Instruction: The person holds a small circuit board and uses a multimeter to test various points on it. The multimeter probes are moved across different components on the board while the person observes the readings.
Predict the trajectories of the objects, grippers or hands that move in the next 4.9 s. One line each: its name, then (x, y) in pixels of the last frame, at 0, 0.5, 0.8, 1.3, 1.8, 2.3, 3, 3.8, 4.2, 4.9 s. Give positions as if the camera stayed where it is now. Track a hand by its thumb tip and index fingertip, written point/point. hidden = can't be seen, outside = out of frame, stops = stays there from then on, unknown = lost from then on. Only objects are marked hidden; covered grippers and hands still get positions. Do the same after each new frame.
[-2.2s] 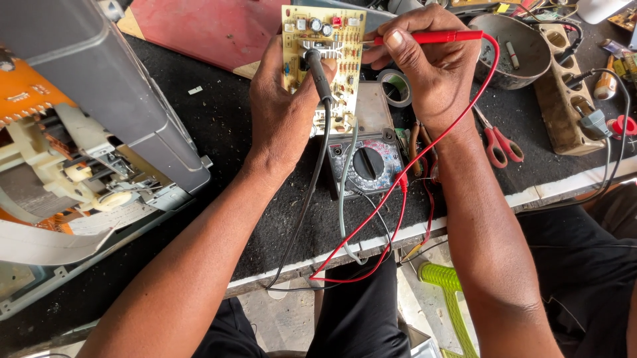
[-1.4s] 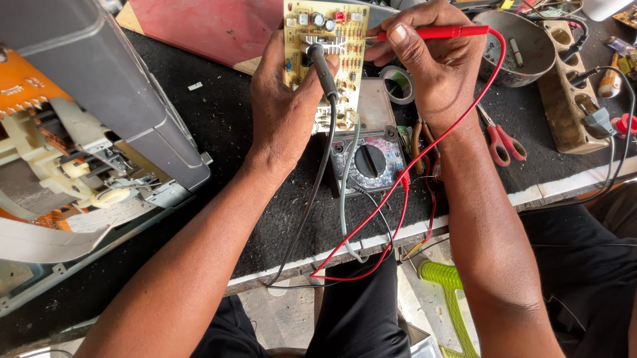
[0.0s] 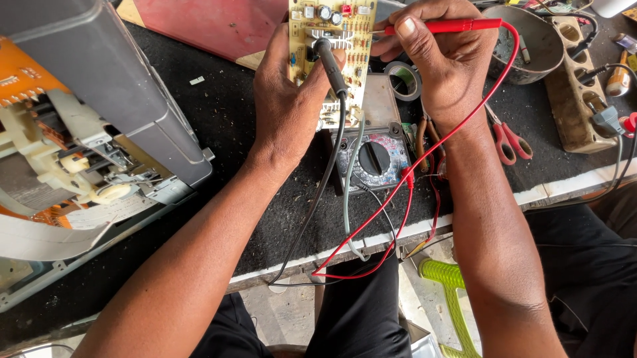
small yellow circuit board: (329, 60) (329, 60) (329, 59) (329, 59) (329, 60) (329, 60) (330, 60) (329, 60) (329, 60) (312, 54)
black multimeter probe: (330, 68) (330, 66) (329, 64) (330, 64) (332, 64) (332, 66) (331, 67) (331, 65) (331, 67) (311, 57)
left hand: (337, 54)/(327, 33) (336, 53)/(326, 31) (336, 54)/(326, 30) (337, 53)/(327, 30) (337, 54)/(327, 33) (337, 54)/(327, 35) (338, 52)/(326, 39) (337, 54)/(325, 34) (336, 54)/(326, 35) (321, 46)/(309, 35)

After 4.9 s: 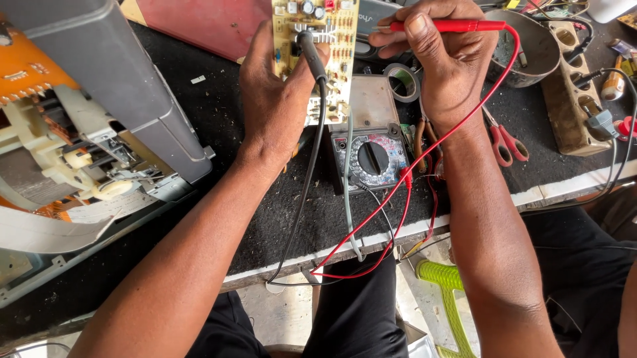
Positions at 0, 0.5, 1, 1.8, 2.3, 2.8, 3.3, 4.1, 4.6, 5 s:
small yellow circuit board: (314, 55) (318, 70) (318, 74) (321, 76) (317, 75) (322, 74) (323, 75) (323, 78) (320, 84) (320, 84)
black multimeter probe: (313, 58) (291, 61) (272, 65) (272, 70) (243, 67) (254, 65) (260, 51) (258, 41) (243, 55) (241, 62)
red multimeter probe: (448, 26) (446, 23) (445, 25) (437, 31) (442, 31) (444, 34) (439, 32) (436, 34) (431, 36) (430, 39)
left hand: (322, 47)/(311, 35) (322, 62)/(319, 39) (319, 64)/(317, 51) (321, 69)/(319, 54) (323, 66)/(314, 43) (321, 68)/(312, 44) (321, 36)/(310, 50) (313, 34)/(302, 3) (298, 28)/(306, 12) (295, 34)/(305, 12)
right hand: (409, 16)/(402, 25) (412, 17)/(406, 14) (409, 22)/(400, 28) (398, 32)/(394, 33) (400, 32)/(391, 32) (404, 35)/(396, 34) (393, 34)/(388, 38) (390, 37)/(390, 40) (387, 41)/(390, 43) (386, 43)/(389, 44)

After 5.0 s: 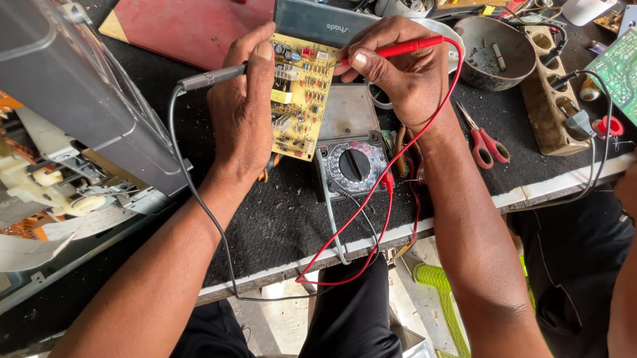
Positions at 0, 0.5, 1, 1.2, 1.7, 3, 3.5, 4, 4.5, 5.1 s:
right hand: (351, 55)/(356, 56) (352, 55)/(356, 56) (353, 56)/(357, 58) (353, 57)/(357, 59) (355, 56)/(359, 59) (352, 68)/(356, 70) (351, 68)/(355, 70) (351, 67)/(356, 68) (349, 73)/(352, 73) (350, 78)/(355, 75)

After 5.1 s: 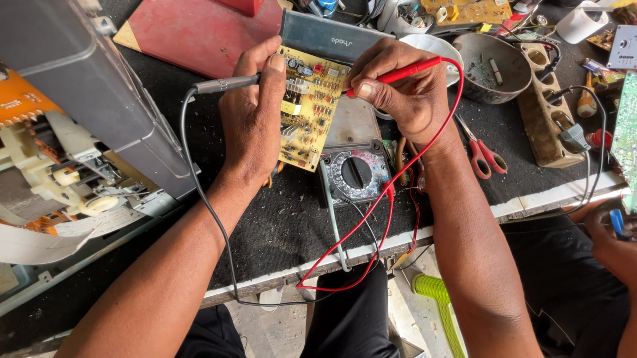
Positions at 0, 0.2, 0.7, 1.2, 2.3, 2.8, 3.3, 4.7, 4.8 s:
small yellow circuit board: (305, 108) (303, 108) (303, 108) (304, 108) (303, 108) (304, 107) (304, 107) (290, 102) (291, 100)
black multimeter probe: (225, 85) (225, 82) (224, 84) (225, 83) (228, 83) (229, 82) (229, 82) (217, 73) (218, 71)
red multimeter probe: (396, 75) (394, 79) (392, 80) (391, 80) (386, 82) (385, 83) (382, 84) (474, 17) (472, 13)
left hand: (274, 61)/(279, 41) (272, 61)/(279, 41) (274, 60)/(279, 41) (274, 60)/(279, 41) (274, 61)/(280, 41) (276, 62)/(281, 42) (275, 61)/(280, 41) (252, 51)/(265, 43) (252, 50)/(268, 43)
right hand: (355, 89)/(359, 86) (354, 96)/(361, 93) (352, 96)/(355, 97) (350, 95)/(356, 95) (344, 98)/(350, 97) (342, 97)/(351, 98) (339, 99)/(346, 96) outside/(449, 0) outside/(445, 4)

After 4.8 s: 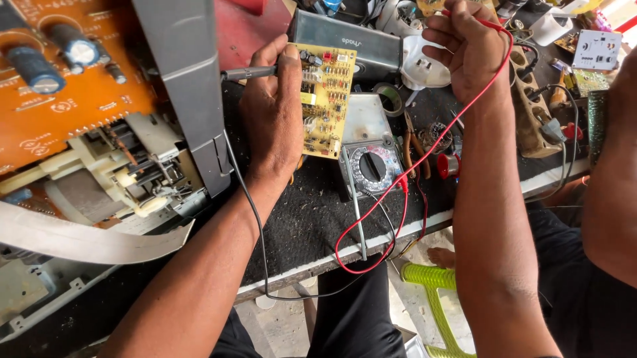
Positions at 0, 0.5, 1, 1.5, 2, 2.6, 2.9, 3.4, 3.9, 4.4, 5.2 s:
small yellow circuit board: (318, 100) (312, 97) (317, 107) (326, 206) (234, 277) (219, 281) (213, 286) (221, 295) (205, 280) (214, 292) (209, 306)
black multimeter probe: (249, 73) (240, 71) (249, 67) (226, 201) (119, 304) (90, 321) (83, 326) (110, 304) (123, 307) (138, 307) (142, 322)
red multimeter probe: (475, 20) (449, 9) (439, 161) (402, 162) (394, 170) (375, 199) (351, 237) outside outside outside (277, 352)
analog multimeter: (367, 146) (367, 146) (367, 146) (349, 151) (349, 156) (321, 194) (312, 219) (315, 224) stops
left hand: (288, 53)/(294, 45) (279, 47)/(282, 36) (290, 51)/(295, 37) (309, 178)/(305, 112) (192, 258)/(206, 203) (165, 268)/(178, 208) (157, 272)/(167, 212) (178, 270)/(182, 217) (174, 264)/(156, 229) (189, 271)/(167, 237) (190, 288)/(157, 246)
right hand: (460, 3)/(450, 10) outside/(412, 2) (404, 155)/(415, 142) (364, 186)/(382, 158) (320, 204)/(380, 148) (298, 250)/(361, 181) (272, 272)/(340, 221) outside/(347, 341) outside/(266, 351) outside/(260, 353) (251, 346)/(250, 337)

